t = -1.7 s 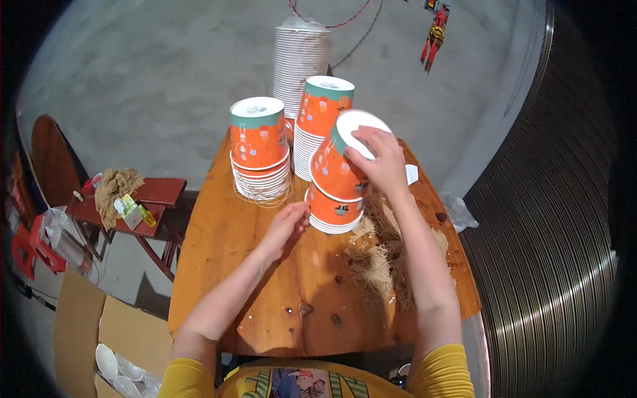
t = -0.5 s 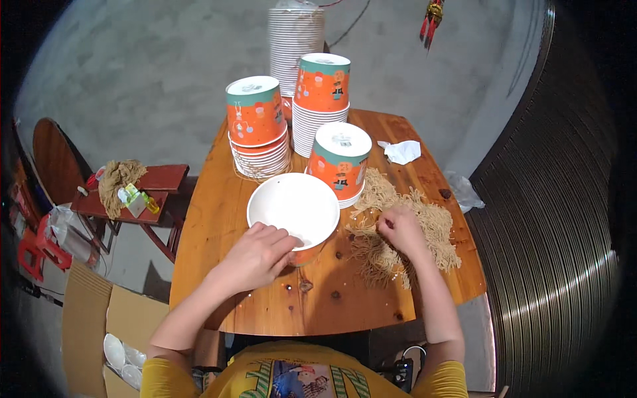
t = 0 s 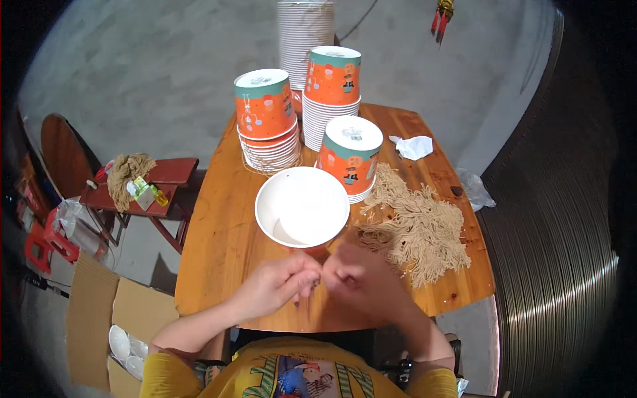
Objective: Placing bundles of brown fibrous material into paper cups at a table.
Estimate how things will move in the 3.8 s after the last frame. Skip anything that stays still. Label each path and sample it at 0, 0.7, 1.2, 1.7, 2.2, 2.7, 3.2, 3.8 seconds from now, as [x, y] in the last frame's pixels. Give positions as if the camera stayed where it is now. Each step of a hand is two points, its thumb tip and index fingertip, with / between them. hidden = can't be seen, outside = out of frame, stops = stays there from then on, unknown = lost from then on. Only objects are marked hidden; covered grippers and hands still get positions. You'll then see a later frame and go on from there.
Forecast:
piece of brown twine: [321, 276] [315, 265] [331, 242] [312, 240] [303, 245] [321, 238] stops
left hand: [315, 276]/[317, 277] [303, 264]/[301, 254] [283, 221]/[292, 215] [289, 228]/[297, 211] [294, 239]/[305, 225] [296, 240]/[304, 227] [296, 242]/[313, 216] [297, 240]/[316, 212]
right hand: [329, 277]/[333, 274] [325, 279]/[326, 278] [335, 252]/[337, 258] [316, 246]/[318, 245] [313, 250]/[316, 246] [320, 250]/[325, 244] [325, 242]/[331, 236] [324, 243]/[331, 238]

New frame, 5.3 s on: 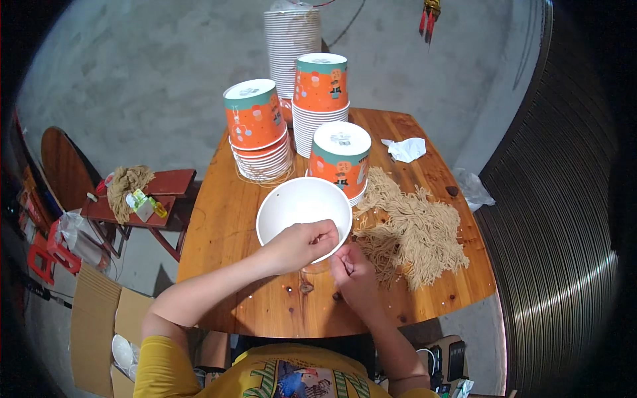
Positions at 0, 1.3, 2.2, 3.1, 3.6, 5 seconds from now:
orange paper cup with white inside: [305, 219] [304, 235] [303, 231] [303, 229] stops
piece of brown twine: [334, 250] [348, 258] [346, 252] [343, 251] [341, 254] [346, 246]
left hand: [334, 243]/[330, 246] [349, 263]/[352, 262] [346, 252]/[346, 253] [333, 257]/[340, 245] [332, 255]/[331, 250] [337, 248]/[339, 227]
right hand: [331, 260]/[336, 259] [346, 244]/[345, 240] [344, 261]/[346, 262] [341, 256]/[349, 251] [338, 258]/[347, 256] [347, 248]/[354, 243]

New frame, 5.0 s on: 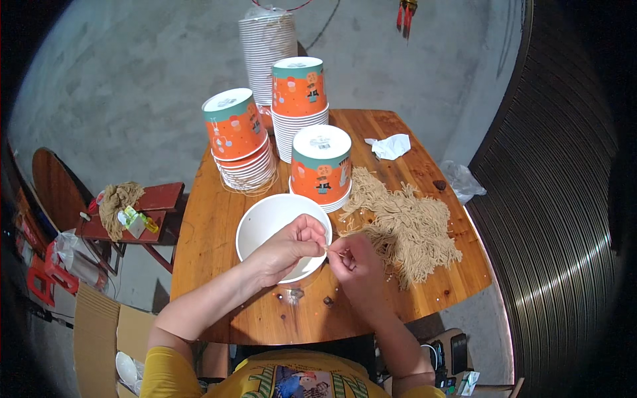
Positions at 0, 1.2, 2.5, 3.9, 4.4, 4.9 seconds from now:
left hand: [322, 253]/[323, 232] [325, 254]/[323, 237] [324, 252]/[326, 238] [324, 250]/[320, 248] [325, 255]/[327, 243] [322, 253]/[320, 239]

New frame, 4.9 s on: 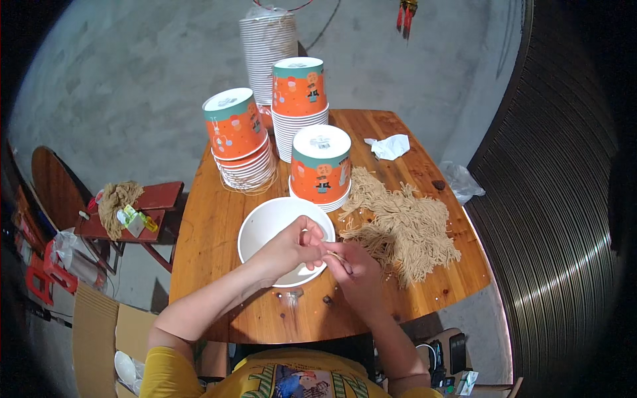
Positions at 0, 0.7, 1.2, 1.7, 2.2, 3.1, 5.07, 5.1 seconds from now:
orange paper cup with white inside: [286, 238] [284, 237] [283, 237] [283, 238] [282, 238] [286, 231] [261, 231] [261, 231]
piece of brown twine: [335, 256] [330, 257] [331, 256] [332, 260] [332, 261] [284, 252] [287, 237] [287, 235]
left hand: [322, 252]/[320, 238] [321, 253]/[317, 243] [320, 250]/[317, 242] [320, 251]/[317, 247] [309, 284]/[299, 271] [271, 261]/[267, 262] [288, 276]/[297, 244] [291, 275]/[303, 245]
right hand: [327, 259]/[330, 245] [338, 263]/[341, 254] [335, 261]/[338, 251] [335, 268]/[341, 260] [350, 269]/[353, 261] [291, 233]/[303, 234] [308, 273]/[313, 274] [307, 274]/[313, 276]

